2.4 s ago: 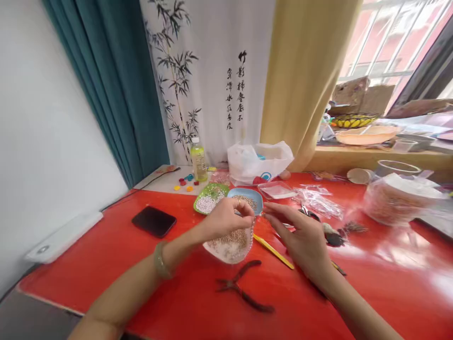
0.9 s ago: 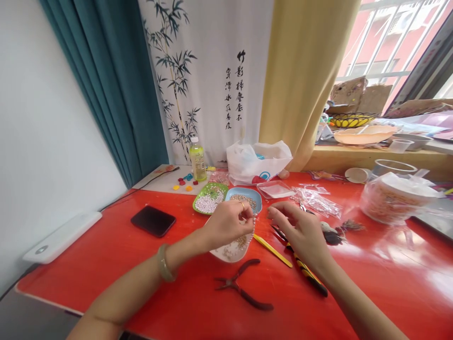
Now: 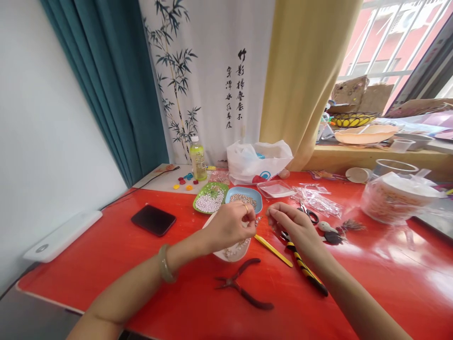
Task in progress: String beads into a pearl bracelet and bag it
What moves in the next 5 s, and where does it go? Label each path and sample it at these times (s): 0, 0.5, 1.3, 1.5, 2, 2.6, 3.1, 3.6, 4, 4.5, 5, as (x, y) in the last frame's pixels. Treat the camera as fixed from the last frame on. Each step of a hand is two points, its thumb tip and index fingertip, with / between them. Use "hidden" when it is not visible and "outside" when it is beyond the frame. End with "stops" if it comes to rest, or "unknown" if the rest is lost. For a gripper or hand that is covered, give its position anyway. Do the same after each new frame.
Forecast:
strand of pearl beads: (249, 240) (248, 241) (254, 235) (258, 229) (250, 234) (254, 232) (247, 238) (252, 234) (258, 227) (249, 235) (246, 229)
left hand: (251, 222)/(253, 224) (251, 224)/(255, 226) (250, 223)/(254, 226) (251, 225)/(255, 227) (264, 222)/(259, 221) (260, 219)/(256, 220) (255, 218)/(255, 224) (254, 221)/(258, 227) (260, 228)/(263, 231) (268, 222)/(263, 217) (260, 216)/(256, 212)
right hand: (270, 210)/(271, 222) (270, 217)/(274, 221) (273, 213)/(273, 221) (272, 208)/(273, 215) (271, 209)/(273, 216) (275, 214)/(268, 207) (272, 218)/(268, 218) (277, 216)/(270, 219) (279, 213)/(276, 216) (272, 211)/(270, 215) (273, 209)/(269, 214)

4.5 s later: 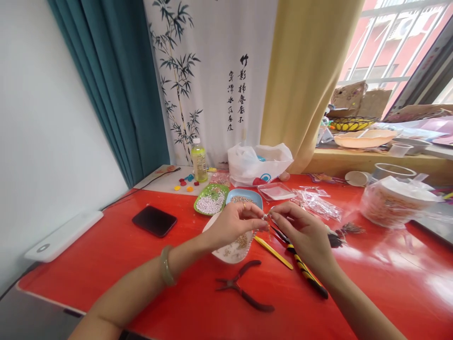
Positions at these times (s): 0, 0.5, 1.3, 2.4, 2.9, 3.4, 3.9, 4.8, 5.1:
left hand: (269, 224)/(264, 219) (261, 218)/(258, 214) (260, 215)/(255, 215) (255, 210)/(262, 215) (265, 221)/(259, 216) (261, 215)/(262, 214) (264, 216)/(260, 221) (258, 214)/(258, 220) (258, 216)/(264, 219)
right hand: (273, 214)/(271, 217) (274, 211)/(270, 216) (276, 213)/(271, 211) (274, 214)/(266, 214) (275, 211)/(273, 217) (263, 222)/(257, 223) (264, 228)/(262, 233) (262, 232)/(257, 239) (280, 208)/(269, 208)

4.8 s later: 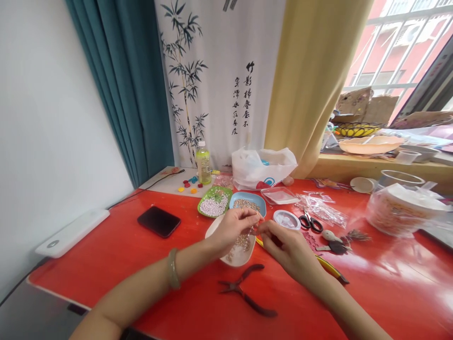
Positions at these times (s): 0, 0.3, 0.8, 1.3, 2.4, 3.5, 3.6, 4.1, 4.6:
strand of pearl beads: (248, 235) (253, 235) (254, 239) (252, 244) (251, 244) (242, 240) stops
yellow-handled hook tool: (260, 243) (260, 243) (260, 243) (260, 243) (260, 243) (274, 215) (277, 211) (264, 225) (265, 224)
left hand: (262, 218)/(262, 223) (263, 220)/(268, 223) (264, 226)/(265, 227) (264, 232)/(263, 235) (259, 233)/(262, 238) (258, 215)/(259, 216) (256, 213)/(258, 215) (254, 215)/(256, 214) (257, 216)/(259, 218)
right hand: (266, 236)/(261, 242) (285, 213)/(273, 212) (271, 221)/(265, 221) (280, 224)/(266, 222) (279, 227)/(265, 220) (275, 218)/(273, 207) (278, 217)/(274, 205) (269, 227)/(265, 228) (270, 228)/(265, 229)

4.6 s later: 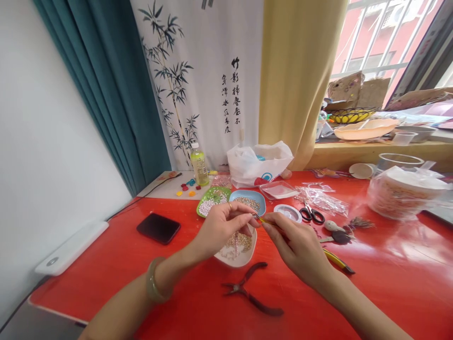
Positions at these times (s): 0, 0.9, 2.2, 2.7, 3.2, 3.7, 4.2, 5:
strand of pearl beads: (236, 241) (235, 243) (244, 242) (254, 239) (253, 241) (252, 232) (248, 227) (246, 233)
left hand: (252, 214)/(255, 215) (255, 216)/(256, 217) (253, 220)/(267, 222) (252, 223)/(260, 215) (263, 229)/(262, 217) (262, 224)/(261, 216) (256, 217)/(255, 210) (258, 219)/(260, 217)
right hand: (267, 225)/(262, 226) (265, 225)/(266, 233) (264, 226)/(271, 243) (268, 223)/(270, 237) (267, 222)/(271, 238) (268, 223)/(269, 231) (270, 224)/(270, 221) (270, 230)/(267, 232)

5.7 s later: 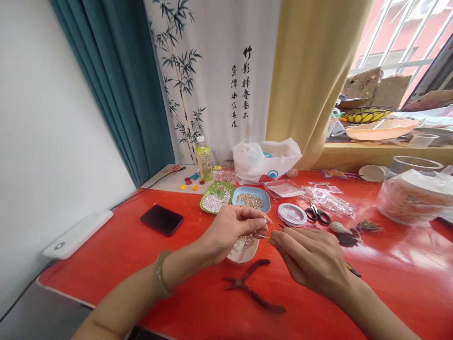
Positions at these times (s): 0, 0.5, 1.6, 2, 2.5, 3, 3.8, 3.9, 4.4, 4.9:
strand of pearl beads: (252, 236) (245, 229) (245, 235) stops
yellow-handled hook tool: (271, 239) (284, 229) (284, 236) stops
left hand: (270, 221)/(267, 222) (261, 209)/(253, 203) (266, 221)/(265, 218) (266, 226)/(266, 224) (266, 227)/(265, 224) (266, 228)/(264, 226) (265, 223)/(269, 224) (264, 226)/(269, 224) (264, 225)/(266, 224) (264, 222)/(266, 222)
right hand: (279, 239)/(274, 246) (278, 232)/(278, 225) (273, 220)/(272, 225) (276, 219)/(273, 222) (275, 221)/(272, 223) (276, 221)/(271, 224) (274, 218)/(271, 224) (274, 217)/(272, 223) (296, 210)/(294, 215) (251, 320)/(248, 271)

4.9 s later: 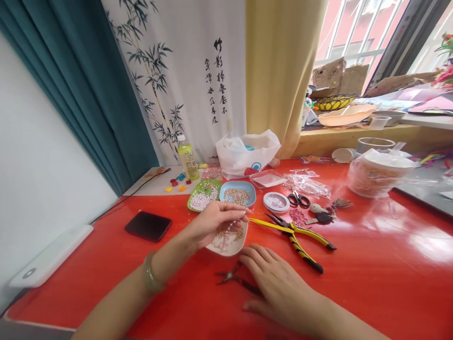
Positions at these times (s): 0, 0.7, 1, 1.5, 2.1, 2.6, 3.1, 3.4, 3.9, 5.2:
strand of pearl beads: (229, 229) (225, 232) (227, 231) (226, 231) (225, 233) (225, 233) (223, 233) (224, 234) stops
pliers with dark red handles: (241, 277) (276, 242) (276, 239) stops
left hand: (246, 213)/(249, 213) (244, 214)/(248, 209) (244, 216)/(250, 211) (243, 217)/(252, 211) (244, 218)/(253, 212) (242, 219)/(252, 212) (243, 219)/(252, 213) (244, 222)/(253, 214) stops
right hand: (242, 307)/(238, 262) (281, 250)/(272, 240) (276, 247)/(263, 236) (275, 242)/(265, 234) (272, 239)/(262, 233) (271, 239)/(260, 228) (273, 239)/(262, 234) (275, 242)/(265, 232) (273, 243)/(263, 231) (276, 243)/(265, 235)

